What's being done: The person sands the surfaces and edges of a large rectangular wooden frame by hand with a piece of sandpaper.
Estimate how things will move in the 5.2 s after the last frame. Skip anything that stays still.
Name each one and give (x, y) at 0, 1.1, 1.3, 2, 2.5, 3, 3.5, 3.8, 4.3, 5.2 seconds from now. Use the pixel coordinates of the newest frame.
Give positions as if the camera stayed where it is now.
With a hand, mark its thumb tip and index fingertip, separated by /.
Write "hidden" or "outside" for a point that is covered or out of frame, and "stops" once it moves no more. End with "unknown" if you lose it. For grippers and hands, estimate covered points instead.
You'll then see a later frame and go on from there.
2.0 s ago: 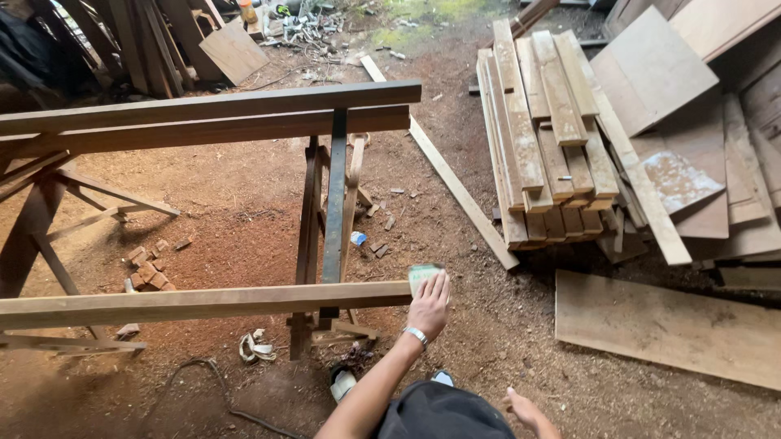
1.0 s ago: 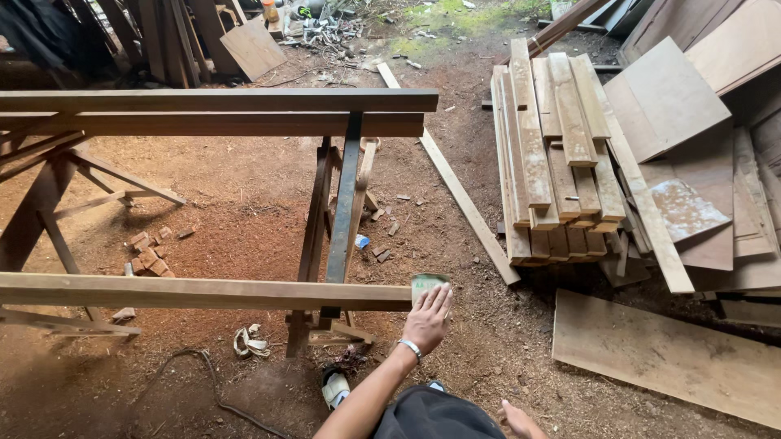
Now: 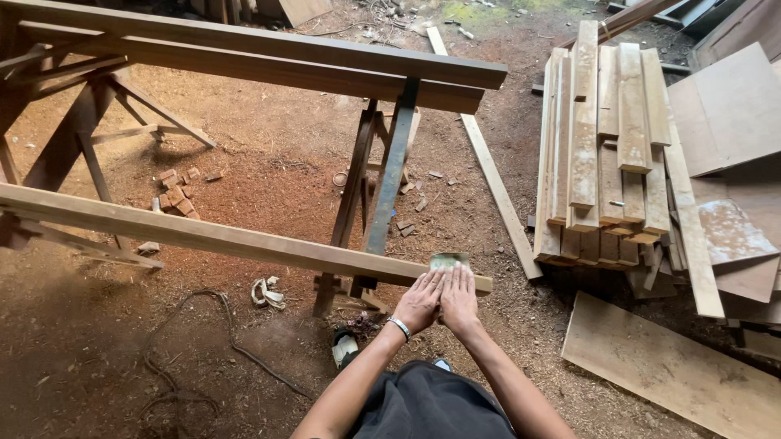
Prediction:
pale green piece of sandpaper: (450, 267) (458, 280) (484, 278) (464, 284) (471, 293) (449, 282) (428, 271) (397, 270) (400, 268) (404, 269)
left hand: (438, 307)/(442, 277) (320, 280)/(313, 253) (321, 278)/(312, 253) (317, 277)/(311, 253) (315, 281)/(309, 257) (317, 280)/(308, 254) (315, 279)/(310, 252) (342, 287)/(338, 248) (349, 289)/(346, 253) (352, 285)/(339, 249)
right hand: (448, 300)/(451, 266) (461, 301)/(454, 268) (475, 301)/(481, 265) (462, 306)/(464, 271) (462, 314)/(474, 280) (451, 303)/(446, 269) (431, 293)/(424, 258) (406, 294)/(392, 261) (412, 288)/(395, 259) (420, 288)/(397, 261)

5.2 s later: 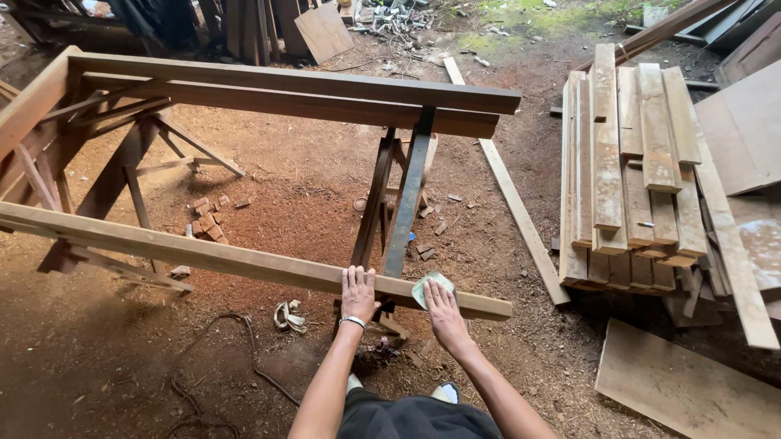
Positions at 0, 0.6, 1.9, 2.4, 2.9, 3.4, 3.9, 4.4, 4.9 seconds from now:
pale green piece of sandpaper: (433, 290) (424, 283) (353, 274) (349, 269) (348, 270) (344, 268) (317, 252) (308, 244) (284, 246)
left hand: (381, 304)/(370, 268) (377, 298)/(375, 270) (332, 291)/(336, 251) (342, 290)/(342, 255) (341, 296)/(337, 259) (300, 287)/(288, 244) (269, 273)/(264, 231) (275, 270)/(272, 235) (260, 263)/(258, 236)
right hand: (449, 311)/(427, 283) (431, 302)/(419, 270) (355, 298)/(346, 270) (344, 311)/(338, 271) (343, 297)/(338, 273) (325, 288)/(337, 264) (297, 266)/(313, 245) (289, 260)/(304, 239) (265, 265)/(278, 244)

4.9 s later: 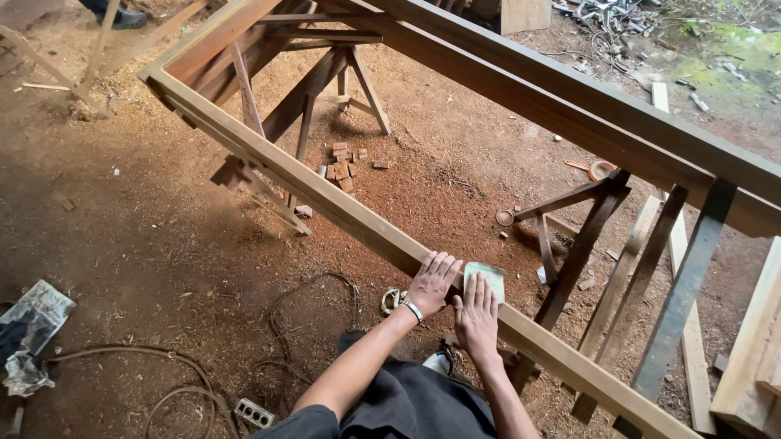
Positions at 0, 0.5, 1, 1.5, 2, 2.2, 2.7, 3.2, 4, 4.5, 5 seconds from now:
pale green piece of sandpaper: (484, 282) (474, 275) (458, 253) (450, 251) (434, 243) (428, 242) (417, 246) (413, 243) (396, 229) (379, 234) (373, 223)
left hand: (447, 287)/(459, 258) (442, 298)/(451, 255) (366, 242)/(374, 195) (375, 245)/(387, 203) (369, 253)/(384, 215) (367, 251)/(382, 209) (365, 257)/(379, 213) (369, 260)/(379, 216) (311, 223)/(319, 189) stops
right hand: (457, 297)/(476, 275) (450, 289)/(467, 268) (433, 258)/(455, 244) (426, 252)/(449, 239) (409, 248)/(429, 234) (402, 252)/(421, 234) (390, 260)/(409, 239) (388, 258)/(406, 238) (373, 227)/(391, 219) (359, 238)/(377, 221) (346, 227)/(367, 214)

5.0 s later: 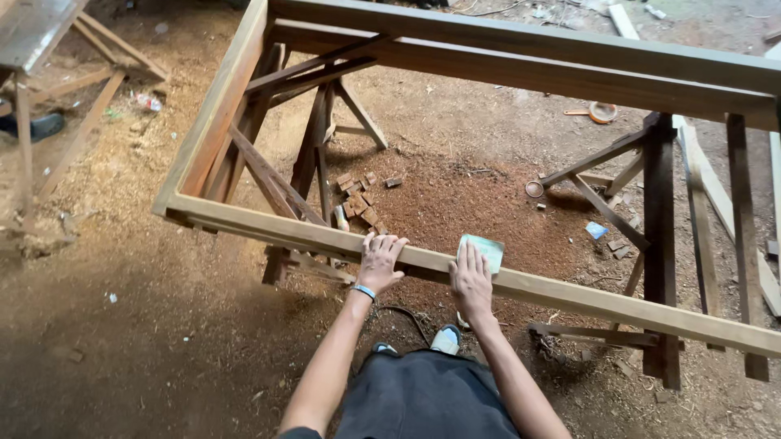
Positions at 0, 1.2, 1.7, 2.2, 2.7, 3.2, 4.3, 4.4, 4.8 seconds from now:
pale green piece of sandpaper: (480, 254) (450, 284) (461, 295) (498, 307) (566, 311) (615, 312) (675, 315) (680, 314) (770, 339)
left hand: (404, 275)/(404, 240) (395, 295)/(395, 263) (396, 295)/(392, 269) (392, 295)/(383, 271) (482, 298)/(472, 269) (467, 286)/(459, 259) (625, 335)/(628, 303) (645, 338)/(652, 299) (678, 343)/(674, 293)
right hand: (454, 267)/(467, 246) (423, 296)/(438, 273) (439, 304)/(449, 282) (476, 313)/(489, 292) (541, 309)/(555, 292) (588, 306)/(607, 292) (656, 318)/(661, 301) (664, 321)/(668, 301) (750, 350)/(752, 327)

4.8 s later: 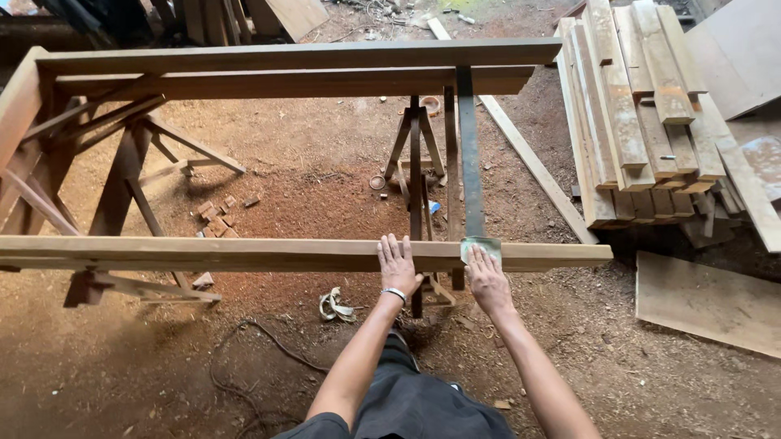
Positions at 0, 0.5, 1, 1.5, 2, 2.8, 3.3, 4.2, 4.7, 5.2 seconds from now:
pale green piece of sandpaper: (481, 252) (513, 253) (516, 242) (511, 227) (514, 219) (518, 219) (531, 220) (530, 209) (535, 229) (532, 229)
left hand: (423, 276)/(403, 234) (420, 278)/(404, 236) (445, 268)/(422, 232) (501, 265)/(487, 231) (489, 250)/(474, 221) (483, 222)/(460, 221) (500, 228)/(470, 243) (505, 257)/(510, 247) (520, 257)/(512, 251) (536, 260)/(526, 254)
right hand: (467, 266)/(470, 246) (501, 273)/(503, 252) (511, 264)/(503, 243) (520, 247)/(503, 230) (523, 237)/(507, 222) (534, 237)/(512, 227) (549, 237)/(526, 230) (546, 226)/(526, 220) (555, 250)/(530, 243) (554, 249)/(527, 241)

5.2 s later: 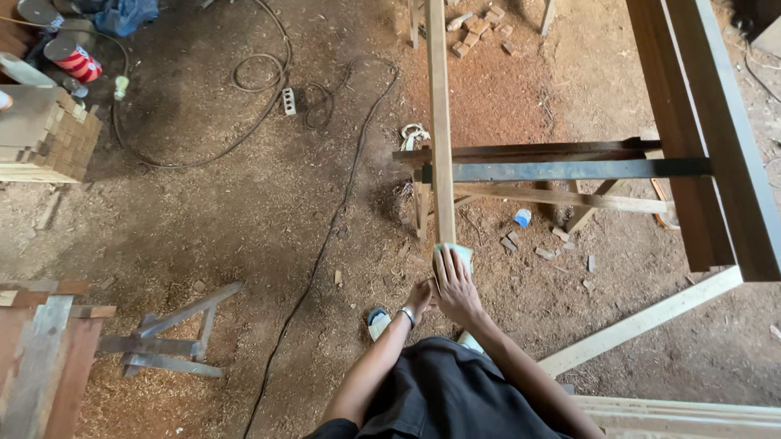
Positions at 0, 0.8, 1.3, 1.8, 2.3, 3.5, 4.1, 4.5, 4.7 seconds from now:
pale green piece of sandpaper: (453, 260) (450, 243) (448, 250) (446, 246) (444, 247) (448, 251) (448, 252) (453, 254) (454, 255)
left hand: (432, 278)/(441, 274) (428, 271)/(441, 280) (435, 265)/(444, 268) (433, 261)/(446, 267) (435, 265)/(446, 268) (439, 260)/(448, 267) (397, 237)/(398, 236) (328, 85)/(311, 71) (349, 125)/(332, 108)
right hand: (433, 280)/(440, 253) (426, 261)/(433, 234) (425, 271)/(434, 243) (419, 267)/(433, 238) (418, 267)/(431, 240) (429, 270)/(433, 243) (428, 273)/(434, 245) stops

